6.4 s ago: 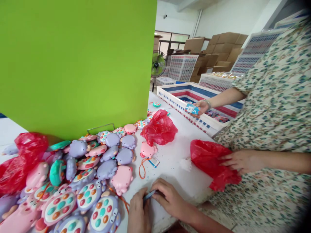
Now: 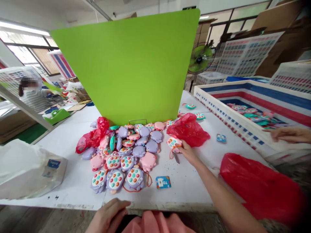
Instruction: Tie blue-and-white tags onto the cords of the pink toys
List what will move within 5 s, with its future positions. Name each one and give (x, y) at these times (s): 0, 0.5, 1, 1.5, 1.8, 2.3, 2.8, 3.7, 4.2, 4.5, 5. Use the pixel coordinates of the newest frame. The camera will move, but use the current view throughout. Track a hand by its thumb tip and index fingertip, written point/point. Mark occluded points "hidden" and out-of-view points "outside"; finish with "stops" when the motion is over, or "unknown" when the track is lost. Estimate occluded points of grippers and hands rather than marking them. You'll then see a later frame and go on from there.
pink pop toy with orange cord: (174, 144) (174, 153) (177, 152) stops
blue-and-white tag: (174, 156) (172, 164) (167, 166) (167, 166) (170, 166) (170, 167) (168, 171) (156, 157) (150, 165) (152, 169) (156, 169)
left hand: (128, 208)/(134, 202) (148, 188)/(151, 185) (149, 201)/(152, 197) (159, 173)/(162, 170) (169, 172)/(168, 162) (174, 168)/(171, 168) (172, 174)/(168, 175) (159, 159)/(156, 156) (154, 170)/(149, 159) (150, 176)/(153, 166) (151, 169)/(154, 166)
right hand: (176, 147)/(174, 142) (175, 148)/(175, 148) (249, 131)/(260, 123) (187, 171)/(183, 169) (181, 175)/(176, 168) (197, 155)/(195, 145) (221, 95)/(237, 83) unknown

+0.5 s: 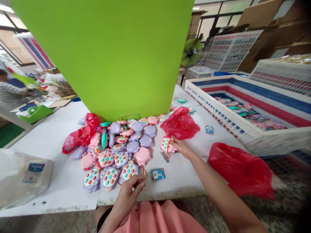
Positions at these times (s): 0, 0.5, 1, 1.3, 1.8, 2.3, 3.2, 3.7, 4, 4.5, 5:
blue-and-white tag: (166, 156) (162, 158) (162, 158) (165, 158) (165, 159) (163, 163) (151, 150) (145, 159) (148, 163) (151, 162) (159, 167)
left hand: (144, 181)/(147, 177) (145, 192)/(148, 189) (154, 166)/(157, 162) (163, 164)/(163, 154) (168, 159)/(166, 159) (167, 165)/(163, 167) (154, 152)/(150, 149) (149, 163)/(144, 153) (145, 169)/(148, 159) (146, 163)/(149, 160) (157, 167)/(159, 165)
right hand: (169, 140)/(169, 141) (237, 121)/(248, 113) (180, 161)/(176, 159) (175, 165)/(170, 159) (189, 146)/(188, 136) (212, 87)/(227, 75) unknown

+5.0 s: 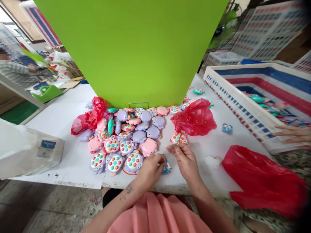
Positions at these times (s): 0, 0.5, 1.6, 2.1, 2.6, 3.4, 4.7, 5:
pink pop toy with orange cord: (148, 147) (148, 147) (148, 147) (150, 146) (158, 144) (159, 141) (160, 146) (160, 148)
blue-and-white tag: (167, 163) (178, 163) (170, 152) (170, 160) (168, 157) (171, 157) (167, 160) (163, 160)
left hand: (164, 162)/(166, 160) (154, 154)/(151, 144) (171, 151)/(171, 150) (148, 149)/(144, 148) (157, 152)/(153, 141) (156, 141)/(155, 144) (160, 142)/(164, 141) (160, 145)/(162, 143)
right hand: (176, 147)/(173, 147) (179, 144)/(178, 144) (189, 144)/(189, 145) (162, 145)/(161, 145) (163, 147)/(162, 147) (166, 146)/(164, 146) (161, 144)/(161, 145) (160, 144)/(160, 144)

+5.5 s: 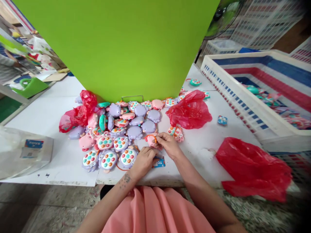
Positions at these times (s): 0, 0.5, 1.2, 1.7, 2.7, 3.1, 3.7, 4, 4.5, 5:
pink pop toy with orange cord: (153, 140) (152, 139) (154, 139) (154, 139) (154, 139) (154, 139) (154, 139) (154, 139) (174, 132) hidden
blue-and-white tag: (158, 156) (147, 150) (149, 147) (150, 146) (150, 150) hidden hidden hidden (189, 121) hidden
left hand: (159, 158)/(159, 155) (147, 148)/(148, 148) (147, 144)/(146, 139) (147, 145)/(145, 136) (149, 150)/(147, 148) (146, 151)/(147, 152) (144, 152)/(147, 154) (146, 154)/(148, 153) (144, 157)/(146, 153) (157, 163)/(157, 156)
right hand: (155, 137)/(157, 139) (155, 142)/(156, 143) (153, 143)/(152, 142) (154, 143)/(151, 143) (152, 150)/(151, 150) (152, 151)/(150, 151) (152, 154)/(148, 154) (153, 153)/(150, 154) (208, 108)/(201, 108) unknown

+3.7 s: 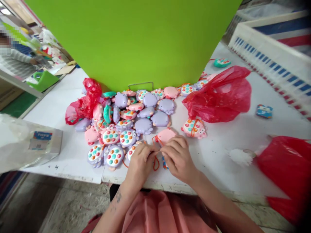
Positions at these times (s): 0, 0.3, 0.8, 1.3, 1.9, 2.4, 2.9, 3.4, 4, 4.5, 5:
pink pop toy with orange cord: (194, 127) (194, 127) (194, 127) (194, 127) (183, 144) (187, 146) (179, 151) (171, 146) (167, 141) stops
pink pop toy with orange cord: (166, 136) (166, 136) (191, 127) hidden hidden hidden hidden hidden hidden hidden hidden
left hand: (153, 152)/(156, 154) (155, 155)/(159, 154) (153, 158)/(156, 153) (169, 164)/(169, 156) (169, 157)/(169, 150) (181, 138)/(182, 140) (162, 135)/(162, 139) (147, 137)/(149, 138) (185, 151)/(188, 149) (183, 151)/(185, 153) (160, 145)/(163, 146)
right hand: (163, 155)/(158, 155) (165, 155)/(161, 155) (264, 86)/(245, 89) unknown

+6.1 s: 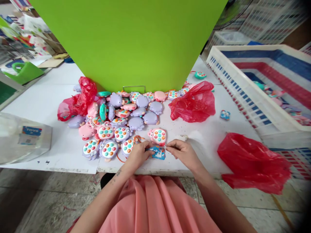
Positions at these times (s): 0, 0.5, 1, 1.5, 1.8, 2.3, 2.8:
blue-and-white tag: (157, 152) (153, 147) (152, 146) (151, 146) (150, 147) (149, 147) (151, 145)
left hand: (152, 151)/(154, 150) (155, 148)/(157, 143) (154, 149)/(157, 143) (153, 148)/(156, 144) (152, 150)/(155, 143) (150, 150)/(153, 143) (155, 149)/(159, 142)
right hand: (167, 148)/(166, 147) (162, 149)/(161, 153) (161, 146)/(160, 149) (160, 147)/(159, 149) (160, 147)/(160, 150) (161, 148)/(161, 151) (160, 147)/(159, 149)

